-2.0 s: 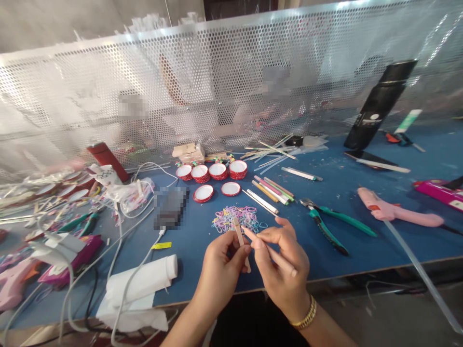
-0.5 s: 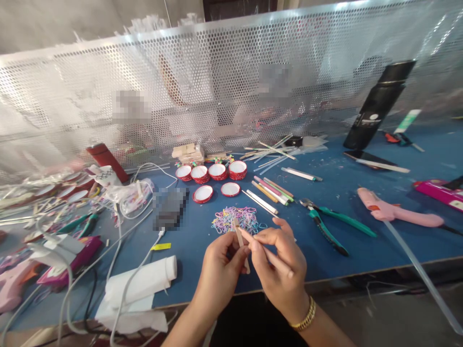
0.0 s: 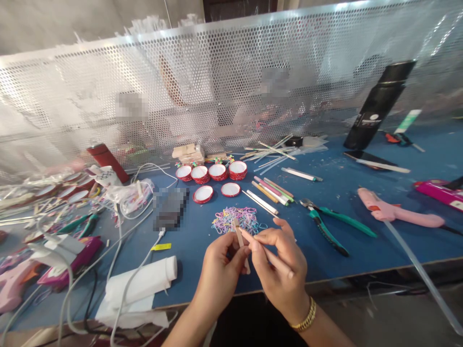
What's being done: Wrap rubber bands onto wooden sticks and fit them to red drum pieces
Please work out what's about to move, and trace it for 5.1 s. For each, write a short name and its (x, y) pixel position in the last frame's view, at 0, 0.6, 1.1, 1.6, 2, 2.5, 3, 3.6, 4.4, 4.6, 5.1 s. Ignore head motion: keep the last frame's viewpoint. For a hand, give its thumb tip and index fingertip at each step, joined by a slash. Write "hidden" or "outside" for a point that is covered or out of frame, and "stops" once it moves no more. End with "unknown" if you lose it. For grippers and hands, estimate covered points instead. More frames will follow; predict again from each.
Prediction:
right hand: (256, 243)/(256, 248) (258, 242)/(257, 246) (258, 242)/(257, 247) (256, 242)/(256, 247) (254, 243)/(255, 247) (256, 242)/(256, 246) (256, 243)/(255, 246) (258, 242)/(257, 246) (257, 242)/(257, 248) (256, 243)/(257, 250) (256, 242)/(249, 232)

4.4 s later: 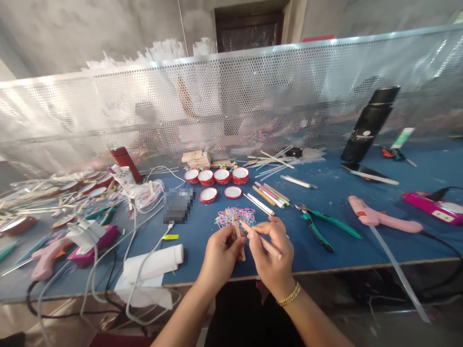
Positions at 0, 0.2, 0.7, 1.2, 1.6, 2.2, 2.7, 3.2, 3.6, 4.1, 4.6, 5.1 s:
right hand: (252, 232)/(252, 236) (252, 232)/(252, 238) (251, 230)/(246, 222) (251, 234)/(249, 238) (249, 235)/(247, 238) (250, 235)/(249, 238) (251, 234)/(248, 237) (250, 235)/(249, 238) (250, 234)/(249, 237) (249, 235)/(247, 239) (252, 237)/(250, 237) (257, 236)/(254, 236)

